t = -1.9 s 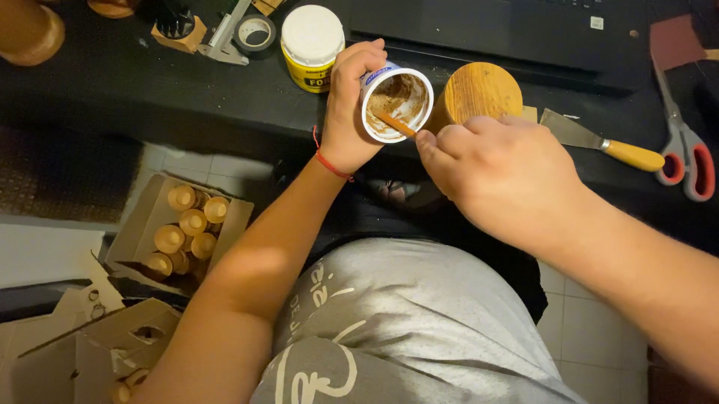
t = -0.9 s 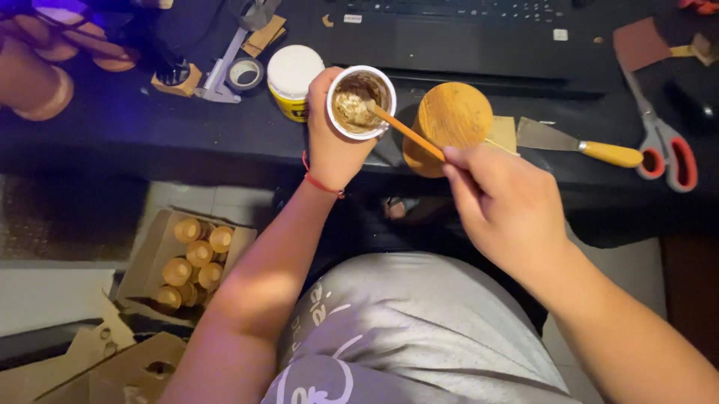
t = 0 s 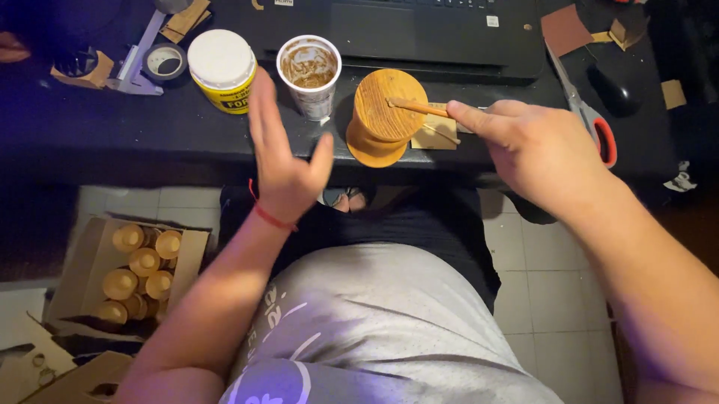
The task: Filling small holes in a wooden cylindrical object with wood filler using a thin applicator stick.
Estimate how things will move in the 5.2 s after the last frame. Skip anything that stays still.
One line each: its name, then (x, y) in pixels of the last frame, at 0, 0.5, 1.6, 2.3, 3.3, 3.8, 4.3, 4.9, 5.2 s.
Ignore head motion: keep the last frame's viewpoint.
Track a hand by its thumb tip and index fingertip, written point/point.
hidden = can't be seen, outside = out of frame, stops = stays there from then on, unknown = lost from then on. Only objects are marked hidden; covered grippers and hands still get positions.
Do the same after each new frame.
orange pencil: (438, 110) (439, 104) (443, 101) (456, 110) (485, 92) stops
turned wooden cylinder: (386, 114) (391, 112) (391, 111) (388, 109) (388, 108) (385, 97) stops
thin applicator stick: (442, 135) (442, 135) (442, 135) (442, 135) (440, 122) (417, 107) (407, 109) (435, 120) (433, 123)
left hand: (327, 138)/(275, 84) (414, 143)/(381, 79) (412, 146)/(376, 80) (410, 147)/(375, 81) (406, 156)/(371, 77) (407, 154)/(382, 79) stops
right hand: (496, 133)/(451, 109) (503, 107)/(454, 97) (486, 107)/(468, 94) (491, 100)/(479, 133) (454, 126)/(455, 127) (442, 105)/(440, 106) (422, 114)/(417, 108) (457, 118)/(453, 123) (450, 125)/(448, 124)

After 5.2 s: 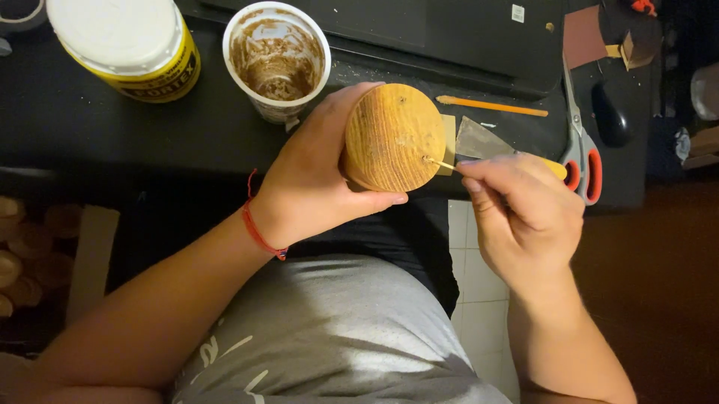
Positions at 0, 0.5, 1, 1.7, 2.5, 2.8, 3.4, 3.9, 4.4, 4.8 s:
right hand: (466, 173)/(464, 172) (476, 172)/(466, 174) (486, 179)/(456, 171) (460, 178)/(456, 180) (466, 180)/(461, 184) (462, 184)/(460, 185) (458, 179)/(458, 180) (460, 174)/(456, 177) (458, 171)/(445, 169) (450, 172)/(444, 187)

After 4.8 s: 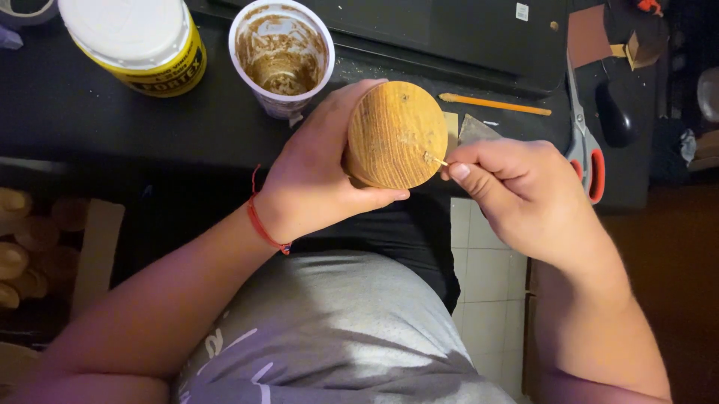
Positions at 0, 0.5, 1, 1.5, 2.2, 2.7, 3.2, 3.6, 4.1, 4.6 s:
thin applicator stick: (438, 160) (447, 152) (421, 91) (416, 89) (418, 89) (418, 96) (416, 90) (412, 95) (411, 97) (410, 85)
right hand: (452, 168)/(446, 184) (471, 159)/(462, 175) (441, 84)/(439, 92) (428, 82)/(430, 81) (443, 54)/(433, 71) (471, 67)/(431, 83) (468, 66)/(428, 72) (444, 83)/(425, 71) (441, 79)/(426, 68) (431, 68)/(424, 71)

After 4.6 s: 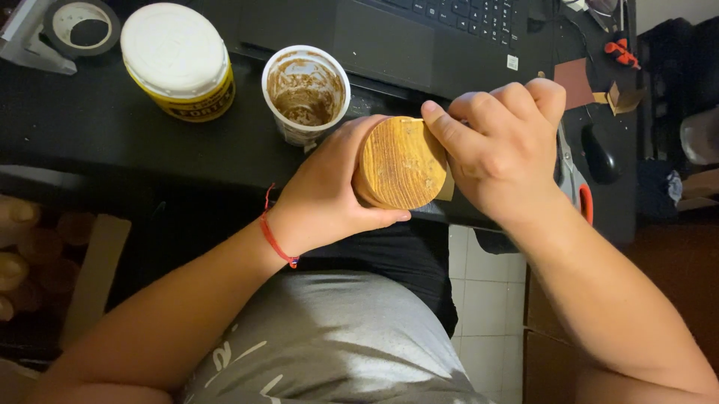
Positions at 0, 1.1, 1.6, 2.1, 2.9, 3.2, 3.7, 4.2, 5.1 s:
turned wooden cylinder: (402, 164) (402, 162) (399, 163) (400, 163) (398, 162) (398, 162) (399, 163) (395, 164) (424, 159)
thin applicator stick: (415, 120) (420, 167) (424, 168) (414, 166) (412, 163) (419, 172) (395, 176) (386, 179) (461, 168)
left hand: (406, 220)/(390, 122) (408, 220)/(389, 121) (407, 220)/(388, 120) (407, 220)/(389, 121) (406, 219)/(389, 120) (406, 218)/(389, 120) (408, 218)/(391, 120) (406, 219)/(389, 120) (407, 208)/(382, 109)
right hand: (433, 106)/(427, 109) (441, 197)/(434, 179) (459, 190)/(444, 179) (451, 181)/(437, 173) (452, 179)/(434, 169) (448, 190)/(442, 185) (431, 195)/(419, 186) (426, 193)/(414, 182) (488, 180)/(472, 174)

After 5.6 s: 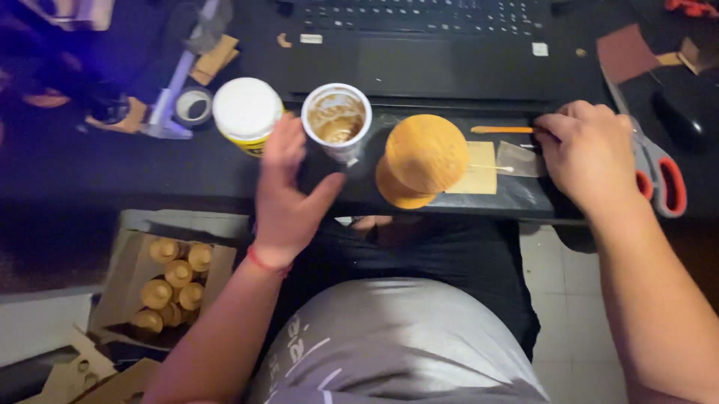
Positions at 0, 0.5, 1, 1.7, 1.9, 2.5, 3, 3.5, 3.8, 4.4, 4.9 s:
white plastic cup of wood filler: (337, 122) (338, 157) (336, 171) (347, 180) (345, 183) (350, 187) (342, 135) (336, 126) stops
orange pencil: (517, 130) (637, 177) (408, 268) (360, 214) (364, 215) (389, 216) (519, 172) (503, 186) (502, 181) (544, 178) (551, 160)
left hand: (344, 174)/(308, 121) (357, 162)/(315, 126) (361, 176)/(320, 137) (362, 180)/(336, 143) (360, 180)/(333, 146) (359, 180)/(336, 150) (372, 162)/(325, 105) (354, 158)/(293, 102) (422, 221)/(375, 145) (443, 196)/(412, 122) (434, 200)/(408, 123)
right hand: (544, 128)/(539, 123) (644, 226)/(616, 224) (426, 266)/(401, 238) (366, 207)/(360, 196) (369, 200)/(361, 195) (417, 180)/(389, 192) (603, 171)/(554, 165) (542, 167)/(519, 162) (542, 173)/(526, 158) (561, 158)/(549, 155) (571, 154)/(563, 148)

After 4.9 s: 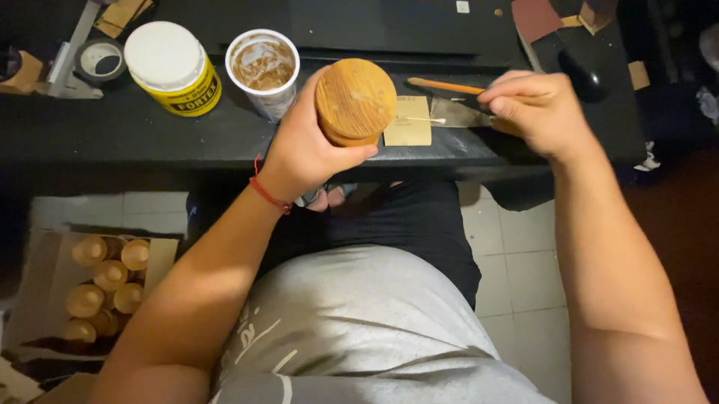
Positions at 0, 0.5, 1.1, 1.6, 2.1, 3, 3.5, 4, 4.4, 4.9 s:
orange pencil: (472, 91) (436, 83) (409, 79) (409, 79) (409, 79) (409, 79) hidden hidden hidden hidden
thin applicator stick: (425, 120) (425, 120) (423, 106) (395, 102) (361, 93) (393, 104) (374, 70) (362, 71) (365, 71) (353, 48)
right hand: (493, 100)/(486, 96) (470, 96)/(458, 86) (445, 110)/(441, 105) (448, 106)/(422, 92) (410, 80)/(390, 86) (433, 101)/(421, 103) (405, 70)/(399, 70) (399, 73)/(387, 73) (409, 57)/(396, 66) (422, 60)/(389, 67)

